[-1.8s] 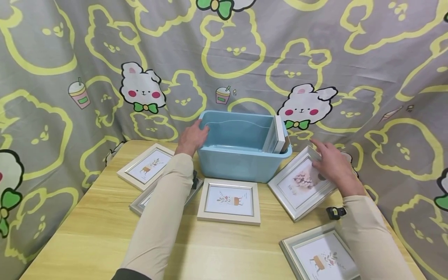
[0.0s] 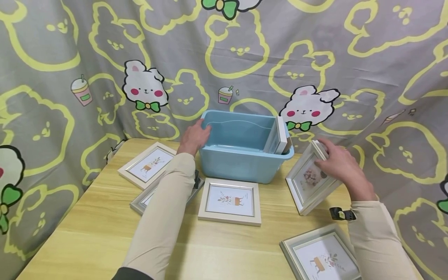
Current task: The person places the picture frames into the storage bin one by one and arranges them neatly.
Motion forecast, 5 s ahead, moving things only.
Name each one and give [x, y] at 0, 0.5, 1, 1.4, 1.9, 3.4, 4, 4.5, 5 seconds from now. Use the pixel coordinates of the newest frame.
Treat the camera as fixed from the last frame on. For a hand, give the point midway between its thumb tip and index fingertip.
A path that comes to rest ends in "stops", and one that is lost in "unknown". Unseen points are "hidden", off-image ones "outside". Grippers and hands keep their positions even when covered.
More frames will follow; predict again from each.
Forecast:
white picture frame with pink flower print: [312, 177] [311, 178] [310, 178] [311, 177] [319, 167] [330, 137] [337, 123] [334, 112] [322, 111]
right hand: [320, 149] [319, 151] [316, 151] [321, 150] [333, 139] [358, 112] [374, 105] [376, 95] [362, 95]

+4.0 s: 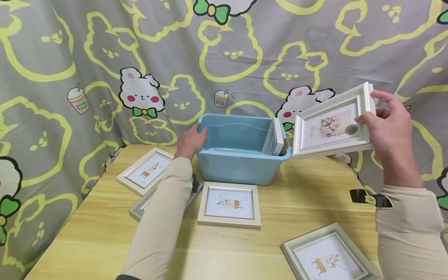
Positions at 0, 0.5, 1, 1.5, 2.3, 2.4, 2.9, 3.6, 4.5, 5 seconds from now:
white picture frame with pink flower print: [332, 123] [328, 112] [316, 111] [306, 115] [296, 119] [296, 119] [293, 121] [287, 124] [279, 130] [275, 133]
right hand: [367, 103] [369, 93] [354, 94] [342, 96] [327, 101] [326, 101] [319, 103] [310, 105] [301, 110] [294, 114]

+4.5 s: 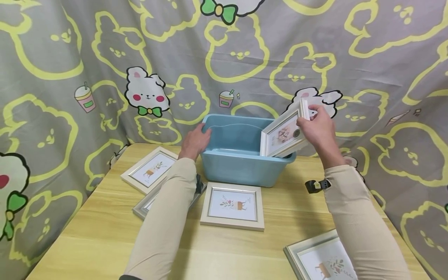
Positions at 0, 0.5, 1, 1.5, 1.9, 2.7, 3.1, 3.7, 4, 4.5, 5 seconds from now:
white picture frame with pink flower print: [284, 132] [281, 135] [279, 136] [277, 137] [275, 138] [273, 140] [272, 140] [270, 141] [269, 141] [268, 140] [266, 139]
right hand: [307, 112] [300, 115] [297, 115] [293, 118] [289, 120] [284, 122] [283, 123] [281, 126] [280, 128] [280, 133] [276, 131]

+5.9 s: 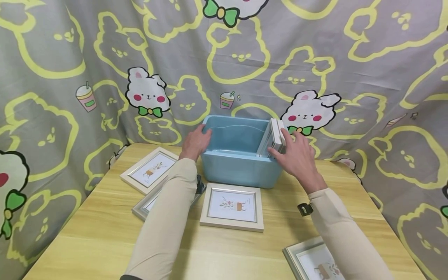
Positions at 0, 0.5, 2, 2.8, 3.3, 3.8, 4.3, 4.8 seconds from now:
right hand: [277, 138] [281, 151] [302, 200] [326, 227] [337, 240] [343, 237] [348, 235] [348, 231]

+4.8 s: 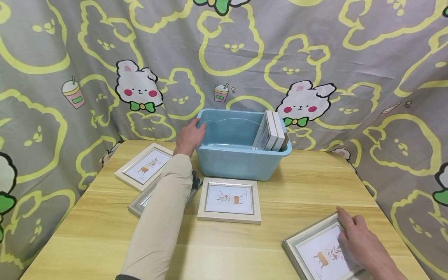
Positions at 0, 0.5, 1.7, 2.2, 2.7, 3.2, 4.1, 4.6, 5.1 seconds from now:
champagne picture frame with deer print: [327, 253] [329, 251] [334, 232] [335, 225] [337, 221] [337, 215] [335, 212] [335, 213] [337, 195]
right hand: [344, 219] [345, 220] [346, 195] [347, 189] [346, 185] [346, 180] [341, 181] [343, 181] [345, 164]

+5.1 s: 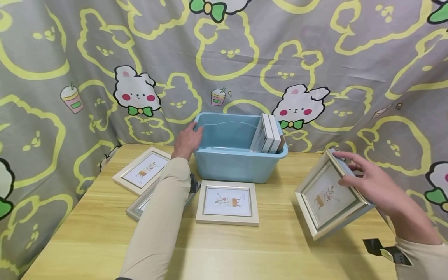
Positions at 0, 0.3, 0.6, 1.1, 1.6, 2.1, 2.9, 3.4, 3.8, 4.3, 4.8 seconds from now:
champagne picture frame with deer print: [331, 195] [325, 179] [321, 169] [311, 161] [300, 143] [289, 131] [286, 123] [285, 122] [283, 119] [280, 119] [272, 120]
right hand: [339, 164] [338, 150] [339, 138] [335, 130] [325, 113] [314, 100] [311, 95] [309, 95] [307, 92] [302, 93] [289, 95]

